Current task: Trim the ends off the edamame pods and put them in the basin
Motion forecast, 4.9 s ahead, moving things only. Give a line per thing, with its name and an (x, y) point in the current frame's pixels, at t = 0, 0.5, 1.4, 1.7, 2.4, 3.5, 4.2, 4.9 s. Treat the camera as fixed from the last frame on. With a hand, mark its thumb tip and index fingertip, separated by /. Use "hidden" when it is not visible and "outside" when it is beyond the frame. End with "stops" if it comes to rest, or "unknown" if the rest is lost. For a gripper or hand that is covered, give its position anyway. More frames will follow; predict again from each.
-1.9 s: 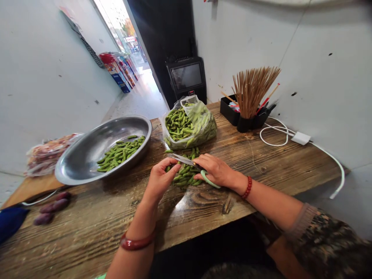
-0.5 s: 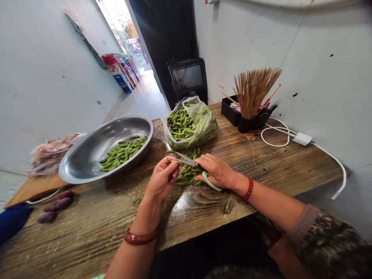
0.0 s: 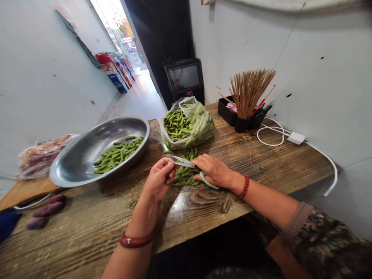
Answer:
handful of edamame pods: (169, 170) (173, 169) (128, 161) hidden hidden hidden hidden hidden
left hand: (177, 164)/(173, 164) (181, 164)/(177, 167) (135, 151)/(131, 149) unknown
right hand: (194, 178)/(192, 167) (193, 180)/(192, 166) (195, 171)/(194, 160) (195, 171)/(194, 159) (195, 172)/(193, 160) (192, 183)/(190, 167) (193, 180)/(191, 161) (192, 182)/(190, 163)

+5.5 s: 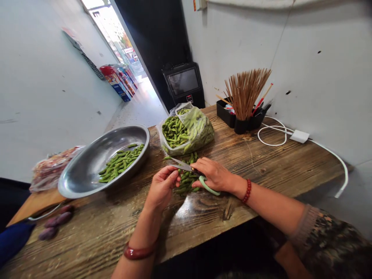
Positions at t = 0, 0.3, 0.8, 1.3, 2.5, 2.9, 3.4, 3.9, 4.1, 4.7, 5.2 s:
handful of edamame pods: (175, 171) (174, 173) (173, 174) (171, 172) (169, 175) (166, 170) (168, 171) (172, 174) stops
left hand: (180, 172)/(179, 170) (182, 174)/(183, 170) (181, 174)/(182, 172) (177, 172)/(176, 169) (172, 179)/(170, 180) (171, 171)/(169, 172) (177, 173)/(174, 173) (184, 174)/(183, 172) (181, 172)/(183, 169) (183, 174)/(184, 176) (184, 174)/(186, 176)
right hand: (193, 188)/(190, 171) (193, 190)/(190, 172) (193, 191)/(190, 173) (195, 181)/(193, 169) (195, 177)/(194, 166) (195, 179)/(193, 166) (195, 180)/(192, 169) (193, 190)/(188, 172) stops

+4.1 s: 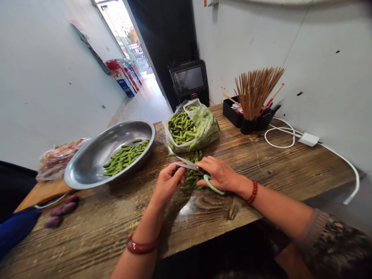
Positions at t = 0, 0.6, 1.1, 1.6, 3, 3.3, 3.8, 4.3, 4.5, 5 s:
green-handled scissors: (198, 169) (198, 170) (198, 171) (198, 172) (200, 167) (199, 169) (202, 161) stops
handful of edamame pods: (177, 170) (178, 172) (180, 172) (179, 174) (180, 168) (175, 167) (166, 168) (167, 169) (164, 164) (168, 165)
left hand: (187, 169)/(188, 166) (189, 170)/(189, 173) (189, 171)/(190, 172) (189, 172)/(190, 172) (184, 168)/(182, 166) (180, 166)/(178, 165) (165, 160)/(165, 163) (170, 157)/(168, 160) (169, 152)/(167, 155) (173, 158)/(173, 158)
right hand: (197, 185)/(195, 168) (197, 189)/(194, 169) (198, 187)/(194, 170) (198, 184)/(196, 173) (198, 185)/(196, 167) (198, 183)/(197, 170) (199, 175)/(198, 163) stops

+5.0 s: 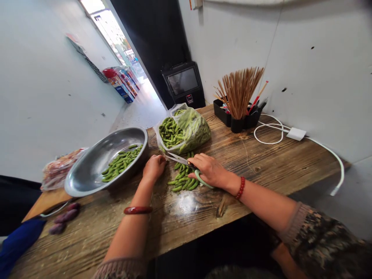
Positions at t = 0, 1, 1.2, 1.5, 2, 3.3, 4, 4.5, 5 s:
green-handled scissors: (190, 164) (190, 168) (188, 170) (188, 168) (189, 173) (189, 169) (191, 165) stops
handful of edamame pods: (160, 170) (168, 173) (167, 172) (168, 171) (168, 175) (172, 177) (160, 178) (163, 175) (166, 173)
left hand: (167, 162)/(167, 162) (176, 171)/(177, 169) (176, 172)/(176, 168) (178, 172)/(178, 169) (178, 174)/(178, 172) (177, 171)/(175, 172) (164, 166)/(164, 171) (178, 177)/(180, 174) (175, 171)/(172, 172)
right hand: (189, 176)/(188, 164) (189, 182)/(186, 168) (188, 187)/(185, 170) (188, 189)/(184, 171) (188, 187)/(186, 173) (186, 188)/(186, 170) (190, 178)/(190, 165) stops

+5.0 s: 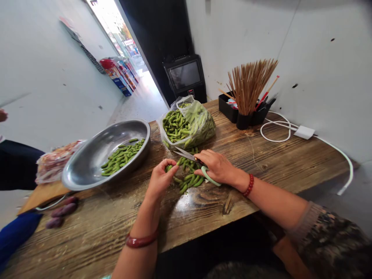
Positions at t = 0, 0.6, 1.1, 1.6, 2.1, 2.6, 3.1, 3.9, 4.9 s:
left hand: (179, 166)/(176, 166) (180, 165)/(178, 163) (184, 168)/(185, 164) (181, 166)/(179, 165) (177, 165)/(174, 162) (180, 166)/(181, 163) (179, 166)/(178, 166) (189, 173)/(193, 170) (183, 165)/(181, 164)
right hand: (195, 173)/(194, 160) (194, 182)/(192, 164) (195, 182)/(192, 168) (196, 179)/(194, 168) (194, 182)/(192, 163) (193, 184)/(191, 166) (195, 180)/(193, 168) (196, 171)/(195, 159) (195, 182)/(192, 164)

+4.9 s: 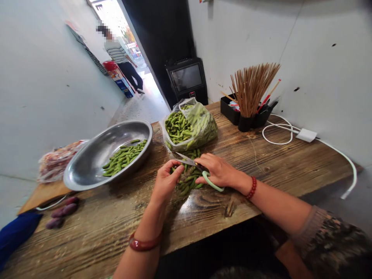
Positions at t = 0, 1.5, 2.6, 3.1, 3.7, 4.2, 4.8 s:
handful of edamame pods: (174, 169) (169, 174) (176, 172) (138, 154) hidden hidden hidden
left hand: (185, 166)/(183, 166) (176, 164)/(173, 165) (180, 165)/(176, 166) (146, 149)/(144, 154) (168, 165)/(169, 163) (178, 180)/(181, 181) (183, 165)/(185, 161)
right hand: (197, 183)/(194, 165) (195, 181)/(195, 165) (195, 180)/(194, 166) (197, 172)/(197, 159) (197, 172)/(197, 159) (197, 172)/(196, 159) (197, 179)/(194, 163)

